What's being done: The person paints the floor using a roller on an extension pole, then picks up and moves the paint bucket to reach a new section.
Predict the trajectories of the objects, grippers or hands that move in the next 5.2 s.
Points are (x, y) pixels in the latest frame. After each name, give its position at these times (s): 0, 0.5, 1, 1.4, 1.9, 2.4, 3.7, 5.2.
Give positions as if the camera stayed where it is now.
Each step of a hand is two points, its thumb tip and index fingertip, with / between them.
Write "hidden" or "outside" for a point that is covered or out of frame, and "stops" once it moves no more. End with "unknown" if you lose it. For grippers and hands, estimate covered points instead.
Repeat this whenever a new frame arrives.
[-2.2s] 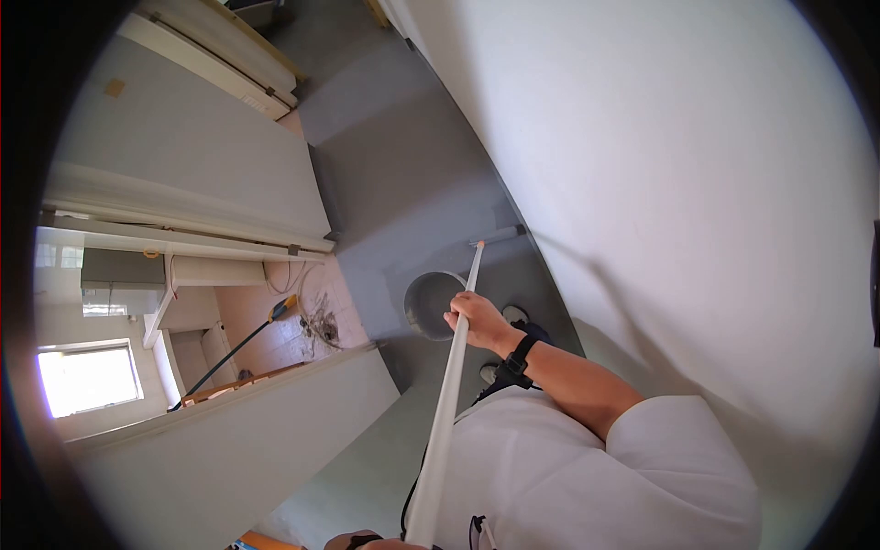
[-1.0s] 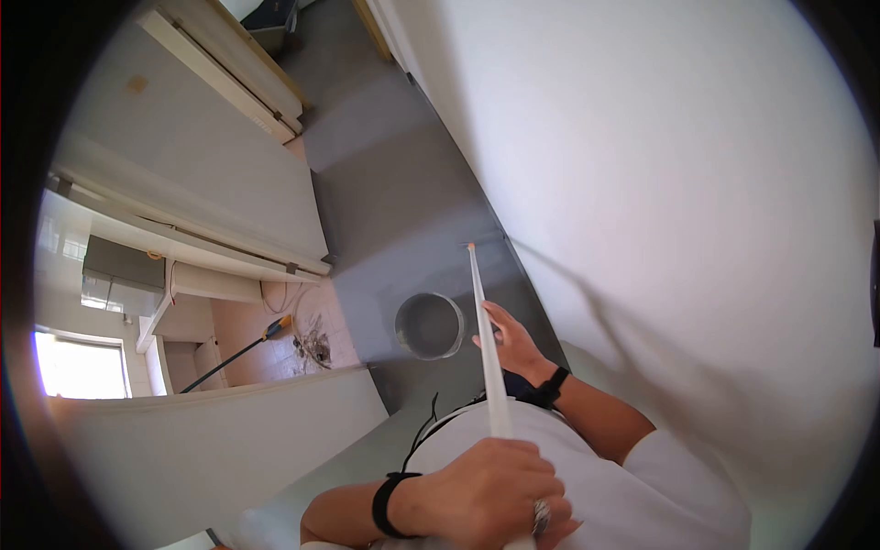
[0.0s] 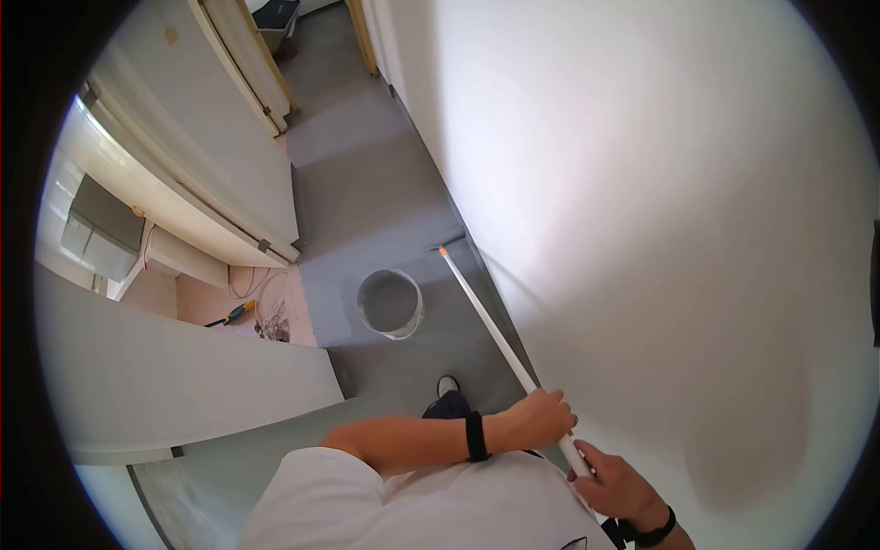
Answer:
paint roller on white extension pole: (487, 319) (495, 294) (478, 282) (496, 332) (429, 312) (389, 288) (403, 333) (373, 202)
left hand: (556, 428)/(556, 427) (557, 390)/(557, 386) (516, 369)/(527, 352) (513, 366)/(500, 349) (384, 359)/(381, 350) (319, 327)/(318, 322) (334, 392)/(332, 389) (355, 320)/(360, 324)
right hand: (583, 479)/(578, 445) (579, 428)/(569, 409) (542, 407)/(530, 390) (590, 465)/(588, 440) (504, 467)/(512, 448) (447, 443)/(457, 433) (488, 478)/(494, 457) (334, 132)/(337, 143)

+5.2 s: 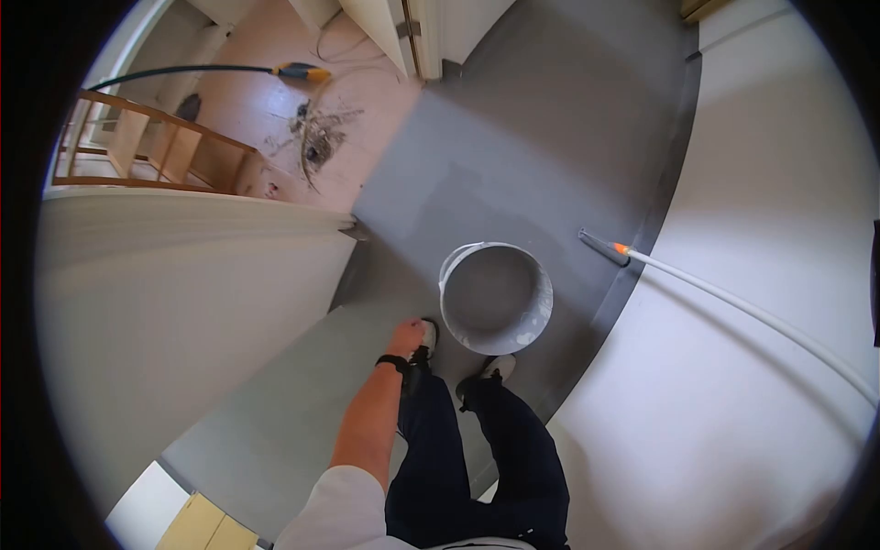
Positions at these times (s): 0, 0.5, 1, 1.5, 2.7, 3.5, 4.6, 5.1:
paint roller on white extension pole: (753, 311) (685, 282) (698, 291) (815, 415) outside hidden hidden hidden
bucket of gray paint: (495, 298) (495, 298) (492, 290) (487, 336) (354, 511) (389, 392) stops
left hand: (428, 313)/(429, 318) (438, 269)/(444, 274) (426, 284)/(431, 286) (484, 358)/(479, 368) (357, 532)/(356, 526) unknown

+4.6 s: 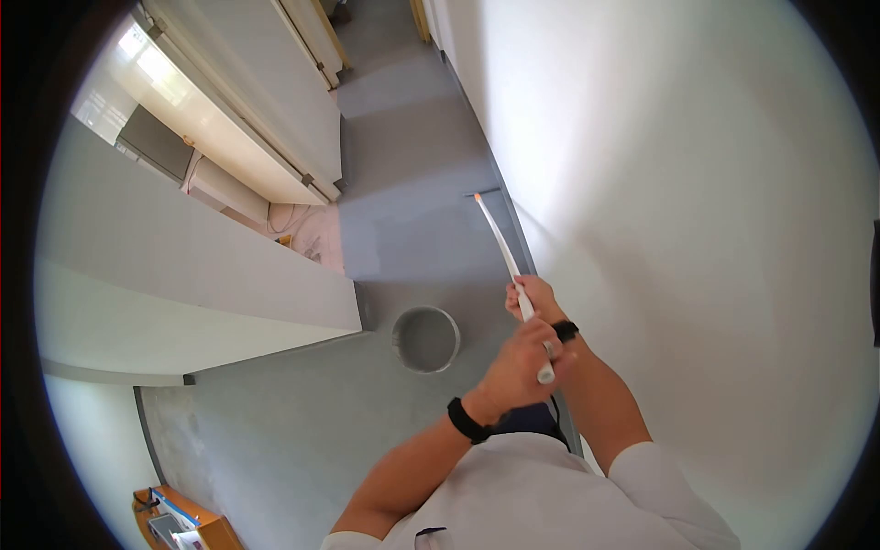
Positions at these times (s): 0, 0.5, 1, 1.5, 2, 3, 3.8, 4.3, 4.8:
paint roller on white extension pole: (505, 250) (537, 222) (555, 220) (557, 223) (441, 422) (488, 460) (434, 464) (371, 398) (352, 381)
left hand: (571, 368)/(555, 368) (601, 351)/(587, 347) (634, 363)/(625, 361) (635, 328)/(625, 325) outside/(480, 542) (373, 540)/(365, 533) (338, 518)/(334, 513) (304, 459)/(303, 456) (293, 447)/(292, 445)
right hand: (517, 280)/(515, 289) (530, 269)/(525, 277) (549, 269)/(544, 279) (547, 253)/(545, 264) (497, 489)/(485, 483) (541, 545)/(548, 528) outside/(492, 549) (420, 498)/(429, 478) (397, 476)/(407, 458)

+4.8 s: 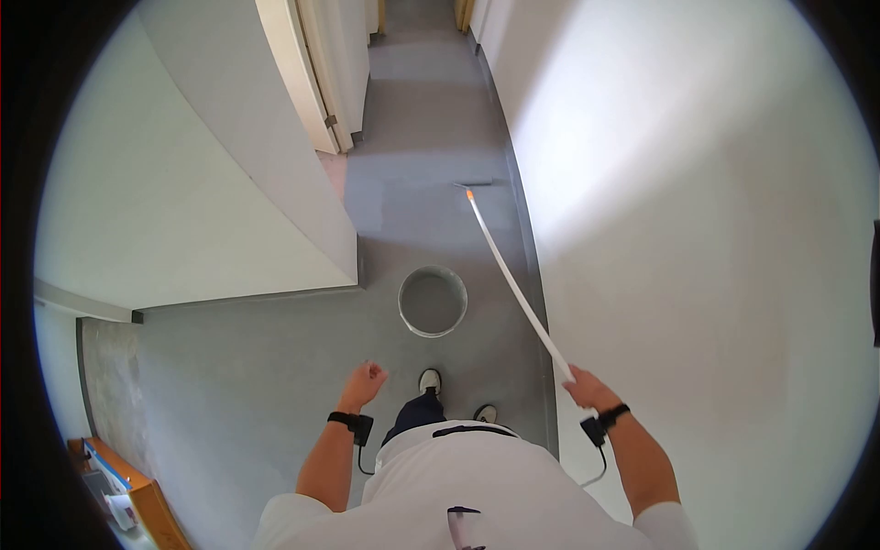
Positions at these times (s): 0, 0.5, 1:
paint roller on white extension pole: (509, 278) (494, 298) (441, 261)
left hand: (385, 375)/(376, 374) (352, 373)/(344, 373) (452, 376)/(447, 338)
right hand: (565, 384)/(568, 365) (561, 433)/(566, 412) (460, 338)/(448, 338)

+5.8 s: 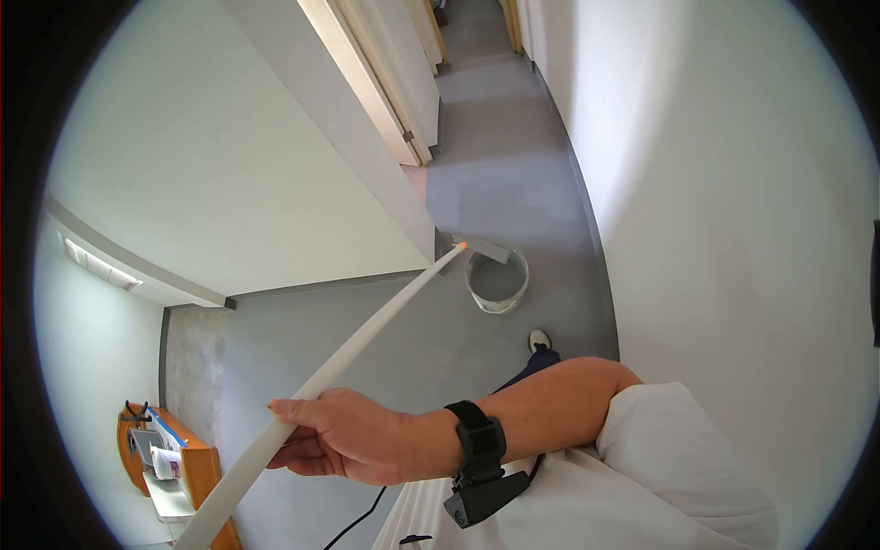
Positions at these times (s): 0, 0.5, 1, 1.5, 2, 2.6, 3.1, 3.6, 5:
paint roller on white extension pole: hidden hidden (419, 129) (449, 112) (417, 104) (355, 147) (375, 148) (391, 131) (394, 142)

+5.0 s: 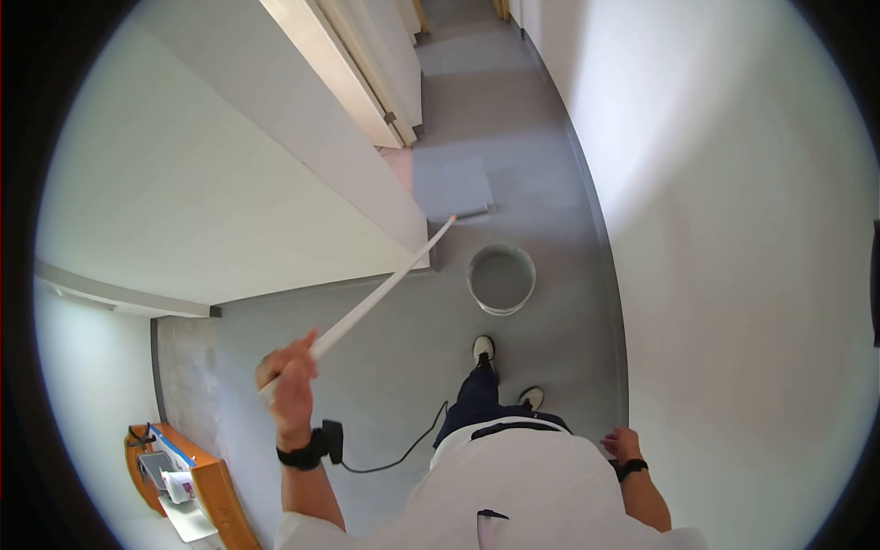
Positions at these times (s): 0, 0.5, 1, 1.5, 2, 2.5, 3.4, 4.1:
paint roller on white extension pole: (401, 271) (382, 221) (405, 204) (374, 175) (369, 109) (422, 84) (574, 77) (597, 80)
left hand: (300, 362)/(308, 377) (311, 253)/(302, 277) (358, 255)/(357, 270) (276, 272)/(267, 287) (361, 135)/(355, 145) (352, 146)/(339, 158) (594, 72)/(594, 75) (623, 77)/(620, 76)
right hand: (609, 434)/(608, 432) (606, 412)/(606, 407) (583, 391)/(584, 385) (380, 268)/(381, 288) (407, 193)/(403, 204) (412, 169)/(412, 151) (542, 132)/(550, 133) (562, 131)/(567, 132)

